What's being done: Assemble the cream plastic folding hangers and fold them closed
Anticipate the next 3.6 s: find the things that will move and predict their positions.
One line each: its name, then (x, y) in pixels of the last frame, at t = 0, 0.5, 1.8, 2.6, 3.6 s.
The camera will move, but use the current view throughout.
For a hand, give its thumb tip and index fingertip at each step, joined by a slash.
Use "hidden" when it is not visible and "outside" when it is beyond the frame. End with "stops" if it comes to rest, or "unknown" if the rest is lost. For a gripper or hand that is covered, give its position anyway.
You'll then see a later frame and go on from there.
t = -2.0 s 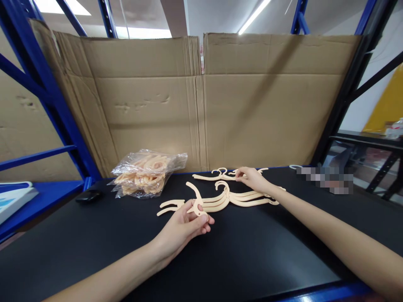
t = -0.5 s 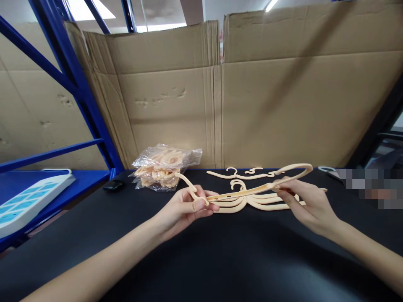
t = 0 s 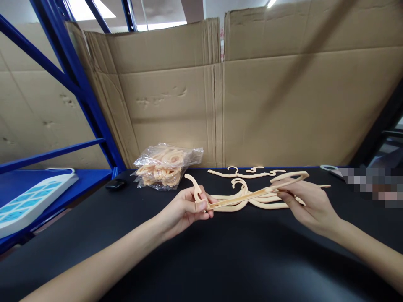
cream folding hanger: (271, 190) (265, 196) (261, 183) (260, 173) (253, 203)
cream hanger end piece: (197, 190) (195, 193) (188, 191) (186, 193) (193, 217)
left hand: (213, 205)/(206, 204) (213, 214)/(203, 208) (216, 202)/(204, 203) (213, 196)/(205, 195) (240, 266)/(245, 228)
right hand: (280, 191)/(272, 192) (278, 196)/(269, 199) (276, 194)/(265, 191) (273, 189)/(264, 186) (274, 208)/(269, 210)

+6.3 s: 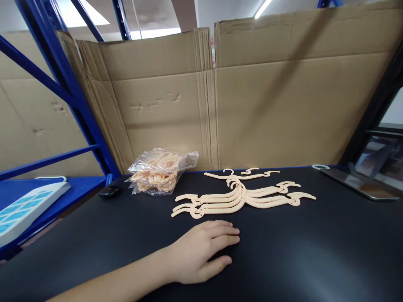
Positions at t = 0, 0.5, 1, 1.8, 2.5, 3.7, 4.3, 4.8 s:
cream folding hanger: (231, 176) (231, 176) (231, 176) (231, 176) (231, 176) (231, 176) (237, 165) (250, 180)
cream hanger end piece: (249, 170) (249, 170) (249, 170) (249, 170) (246, 173) (205, 201) (186, 201) (180, 200)
left hand: (229, 263)/(244, 243) (237, 254)/(244, 251) (235, 247)/(242, 246) (236, 247)/(243, 246) (236, 252)/(242, 247) (218, 199)/(216, 203) (216, 197)/(208, 198) (206, 202)/(203, 201)

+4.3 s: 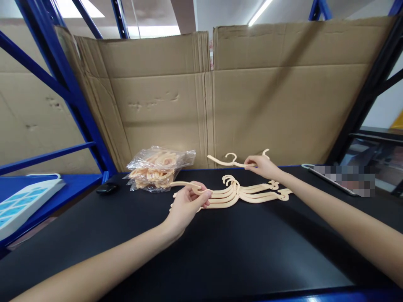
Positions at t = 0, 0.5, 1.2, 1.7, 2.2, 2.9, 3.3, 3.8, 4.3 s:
cream folding hanger: (233, 163) (244, 176) (250, 184) (252, 187) (252, 188) (250, 197) (247, 200) (245, 187) (239, 187)
cream hanger end piece: (191, 185) (185, 188) (192, 188) (194, 188) (194, 187) (191, 191) (191, 191) (183, 191) (193, 226)
left hand: (213, 191)/(206, 192) (203, 196)/(201, 195) (204, 200)/(201, 201) (204, 202)/(201, 202) (205, 204)/(201, 205) (205, 213)/(195, 210) (205, 213)/(194, 210) (202, 201)/(195, 205) (230, 258)/(227, 256)
right hand: (246, 167)/(246, 168) (255, 187)/(251, 182) (258, 192)/(254, 192) (259, 194)/(257, 195) (259, 193)/(255, 194) (257, 198)/(251, 199) (256, 201)/(252, 203) (255, 196)/(249, 194) (256, 195)/(250, 196)

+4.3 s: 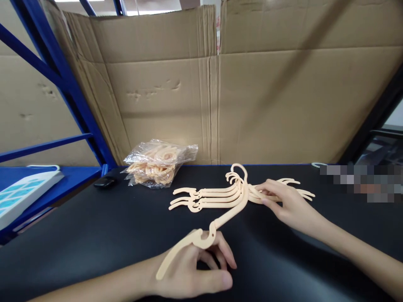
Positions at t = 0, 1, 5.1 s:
cream folding hanger: (242, 198) (244, 196) (239, 177)
cream hanger end piece: (188, 204) (178, 205) (189, 172)
cream folding hanger: (246, 188) (245, 201) (240, 181)
cream hanger end piece: (191, 239) (178, 217) (179, 181)
cream folding hanger: (241, 194) (242, 192) (238, 175)
cream folding hanger: (240, 190) (241, 188) (237, 173)
cream folding hanger: (239, 186) (240, 185) (236, 170)
left hand: (236, 275)/(232, 269) (219, 226)/(218, 195) (212, 191)/(215, 193)
right hand: (264, 197)/(257, 198) (252, 207)/(253, 187) unknown

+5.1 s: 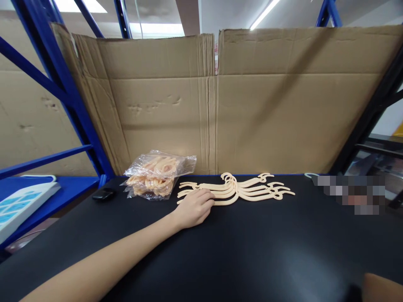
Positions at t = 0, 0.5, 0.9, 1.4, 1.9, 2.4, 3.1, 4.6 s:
cream folding hanger: (238, 195) (238, 195) (238, 195) (238, 195) (239, 193) (240, 189) (249, 182) (237, 191)
cream hanger end piece: (180, 202) (180, 202) (180, 202) (180, 202) (180, 202) (196, 203) (199, 198) (212, 208)
left hand: (211, 206)/(214, 207) (212, 214)/(215, 210) (205, 222)/(211, 210) (208, 224)/(217, 216) (209, 225)/(216, 218) (211, 222)/(212, 215) (205, 211)/(196, 197) (207, 212)/(213, 202)

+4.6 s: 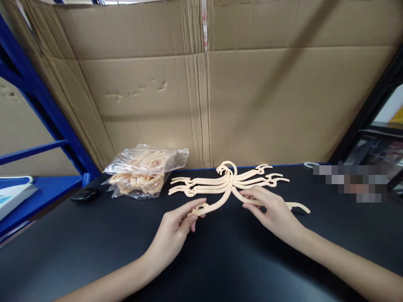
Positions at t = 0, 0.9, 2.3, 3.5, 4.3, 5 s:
cream folding hanger: (231, 186) (221, 178) (226, 185) (224, 183) (224, 220) (223, 266)
cream hanger end piece: (199, 210) (193, 200) (192, 200) (187, 195) (189, 198) (211, 212)
left hand: (197, 212)/(205, 200) (192, 206)/(193, 192) (193, 203)/(194, 193) (197, 200)/(195, 191) (197, 203)/(197, 196) (210, 221)/(208, 210)
right hand: (246, 201)/(239, 196) (259, 186)/(255, 185) (261, 187)/(250, 182) (257, 184)/(252, 178) (253, 193)/(247, 184) (233, 229)/(223, 208)

